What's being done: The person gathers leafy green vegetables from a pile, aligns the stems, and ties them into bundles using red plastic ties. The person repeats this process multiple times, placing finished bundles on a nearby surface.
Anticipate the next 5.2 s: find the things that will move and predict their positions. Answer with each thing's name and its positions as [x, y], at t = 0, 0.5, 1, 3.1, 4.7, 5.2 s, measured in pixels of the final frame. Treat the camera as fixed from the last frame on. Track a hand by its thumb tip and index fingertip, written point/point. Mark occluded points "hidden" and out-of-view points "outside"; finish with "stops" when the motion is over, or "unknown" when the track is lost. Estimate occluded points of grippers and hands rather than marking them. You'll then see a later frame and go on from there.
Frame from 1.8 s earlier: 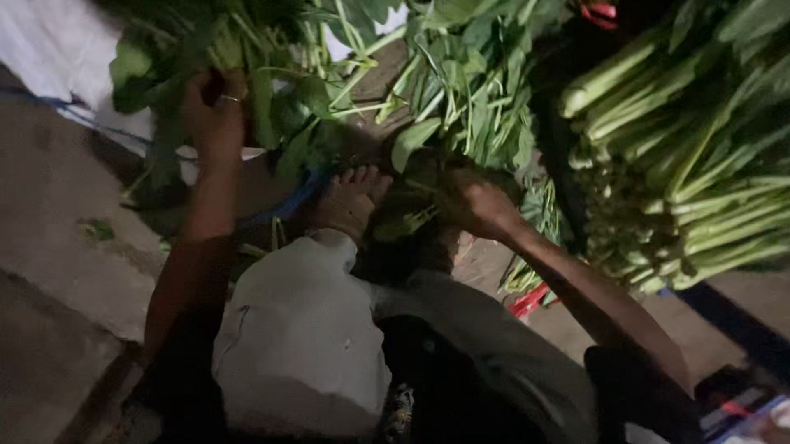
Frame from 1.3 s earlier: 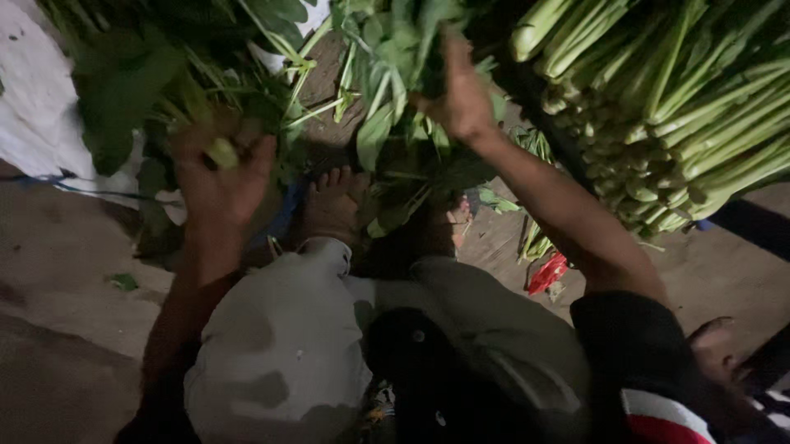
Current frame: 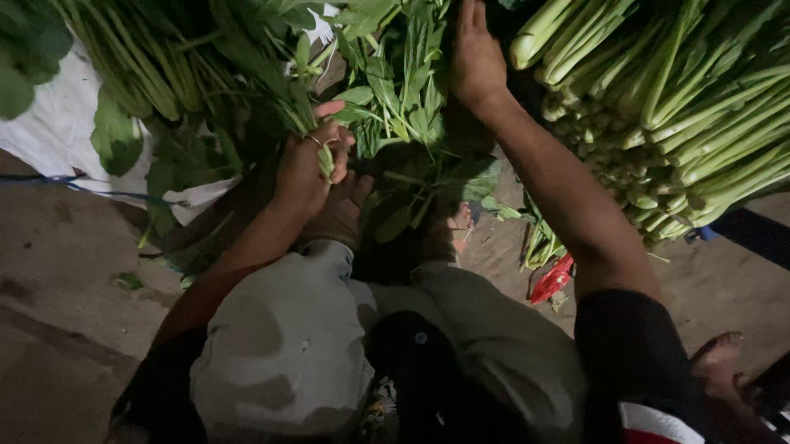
small bunch of leafy greens: [272, 74] [405, 89] [559, 107] outside hidden hidden
right hand: [466, 59]/outside [515, 221]/[513, 197] [529, 192]/[508, 173] outside [753, 139]/outside [523, 189]/[535, 118]

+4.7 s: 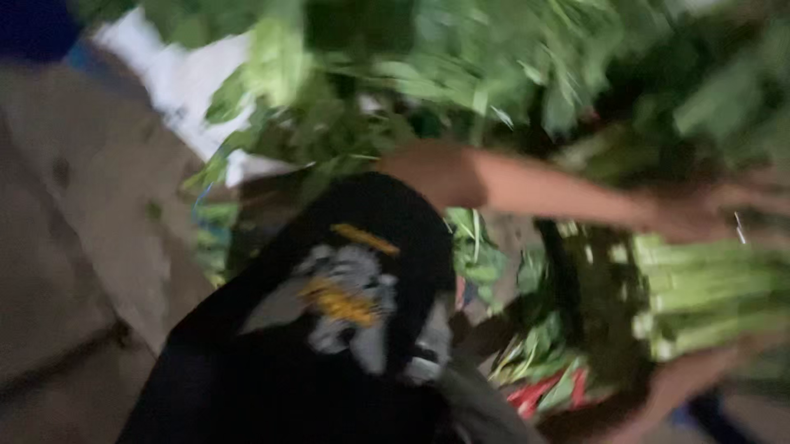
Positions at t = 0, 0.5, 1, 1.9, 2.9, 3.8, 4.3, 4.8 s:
bunch of long-stemmed leafy greens: hidden [278, 48] [293, 46] [294, 28] [464, 124] [455, 122] [453, 146] [512, 166]
left hand: outside [368, 87]/[347, 60] [299, 72]/[282, 45] [324, 99]/[269, 55] [418, 169]/[428, 168] [406, 179]/[422, 182] [412, 202]/[419, 208] [398, 185]/[413, 184]
right hand: [734, 332]/outside [520, 276]/[546, 219] [395, 256]/[393, 224] [418, 270]/[394, 246] [457, 183]/[451, 180] [453, 181]/[476, 187] [417, 221]/[429, 204] [476, 215]/[496, 203]

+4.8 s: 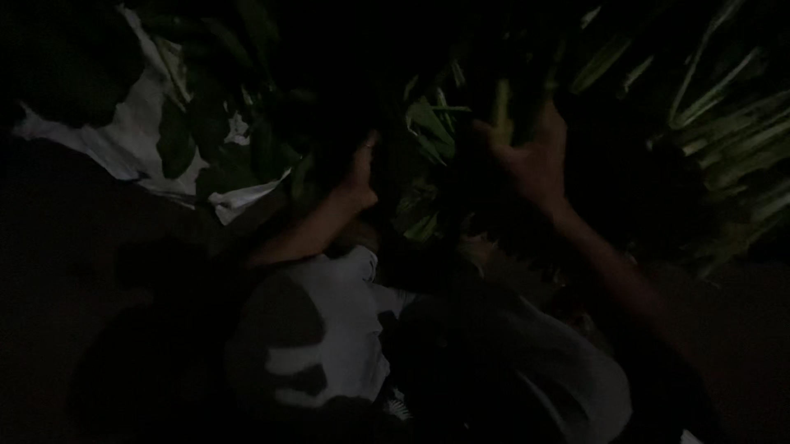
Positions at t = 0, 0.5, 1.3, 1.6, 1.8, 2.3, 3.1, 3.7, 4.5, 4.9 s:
bunch of long-stemmed leafy greens: [500, 68] [412, 66] [405, 79] [423, 69] [373, 62] [327, 15] outside outside hidden hidden
left hand: [387, 137]/[402, 127] [406, 155]/[406, 127] [397, 138]/[428, 140] [420, 151]/[441, 142] [395, 125]/[418, 113] [315, 41]/[358, 27] [716, 221]/[714, 185] outside [704, 125]/[739, 118] [490, 218]/[499, 212]
right hand: [481, 140]/[497, 116] [421, 176]/[418, 150] [411, 177]/[422, 145] [421, 182]/[423, 152] [425, 194]/[425, 162] [399, 184]/[400, 137] outside outside outside outside

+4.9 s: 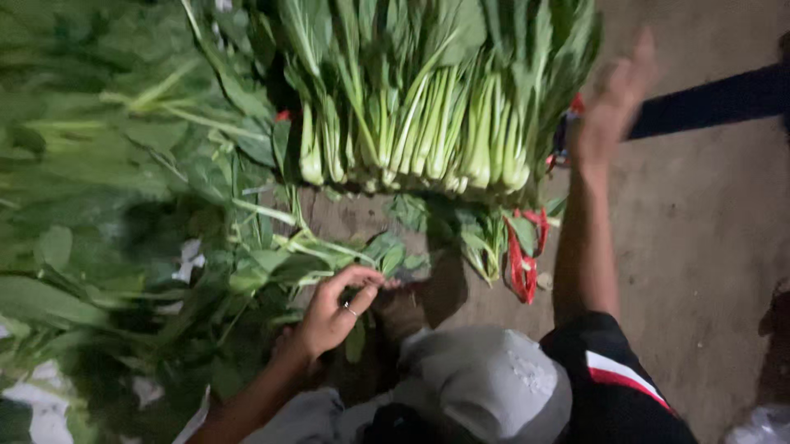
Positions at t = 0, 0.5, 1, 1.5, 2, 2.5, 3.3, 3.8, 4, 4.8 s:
left hand: [372, 288]/[376, 278] [293, 230]/[300, 221] [349, 71]/[293, 59] [375, 112]/[329, 82] [325, 75]/[300, 64] [177, 158]/[187, 145] [275, 225]/[299, 219] [290, 231]/[307, 225] [225, 237]/[229, 229] outside
right hand: [626, 60]/[645, 21] [554, 74]/[560, 45] [542, 81]/[502, 95] [518, 83]/[489, 87] [566, 82]/[523, 81] [551, 5]/outside [265, 300]/[232, 278] [290, 291]/[268, 264] [283, 285]/[265, 236] outside

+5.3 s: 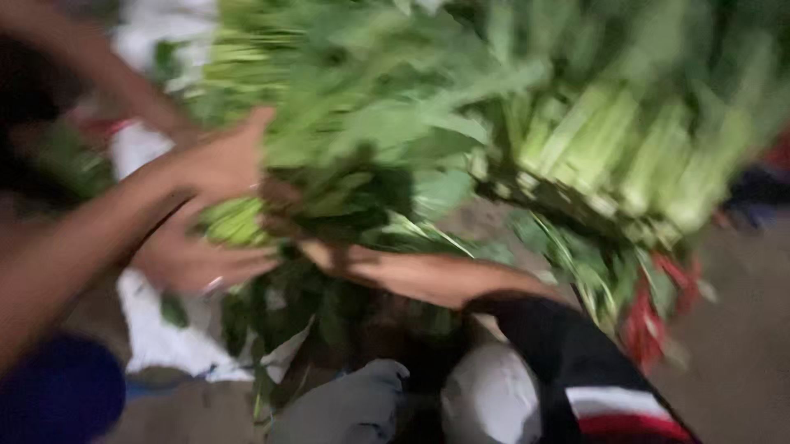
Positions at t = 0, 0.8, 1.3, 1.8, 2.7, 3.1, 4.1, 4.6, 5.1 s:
large bunch of thick-stemmed greens: [346, 154] [787, 81] [677, 134] [707, 97] [697, 71] stops
handful of thick-stemmed greens: hidden hidden hidden hidden [768, 153] outside outside [781, 117] outside
left hand: [283, 197]/[264, 115] [772, 9]/[733, 11] [664, 101]/[606, 63] [586, 61]/[572, 58] [692, 205]/[737, 155] [744, 196]/[775, 140] [698, 206]/[724, 181] [636, 282]/[645, 254] [327, 89]/[351, 61]
right hand: [263, 226]/[252, 225] outside/[737, 49] [740, 145]/[760, 113] [763, 147]/[739, 142] [755, 161]/[753, 131] outside/[766, 145] outside unknown

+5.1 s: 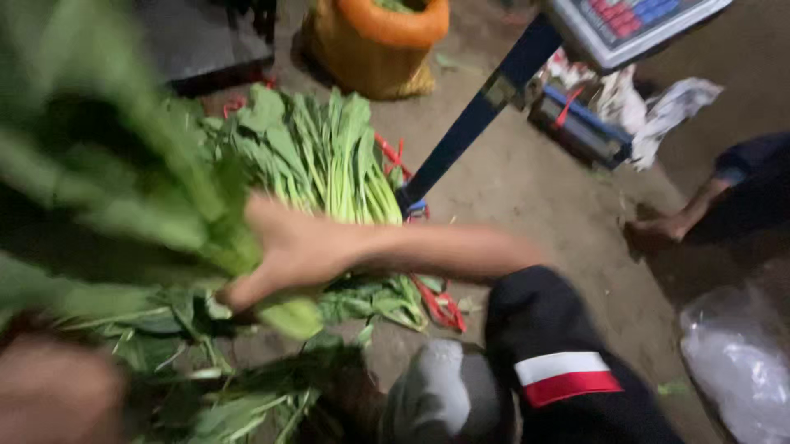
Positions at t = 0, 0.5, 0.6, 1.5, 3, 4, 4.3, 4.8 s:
handful of thick-stemmed greens: [123, 173] [152, 263] [80, 369] [106, 422] [104, 395] outside outside outside
left hand: [2, 344]/[22, 303] [30, 439]/[37, 393] [77, 431]/[106, 382] [176, 422]/[179, 386] [159, 442]/[164, 422] outside outside outside
right hand: [246, 301]/[233, 266] [180, 373]/[173, 367] [182, 408]/[167, 353] [320, 254]/[316, 211] [286, 405]/[263, 389] [339, 332]/[325, 321] [340, 356]/[332, 340] [414, 353]/[402, 333]

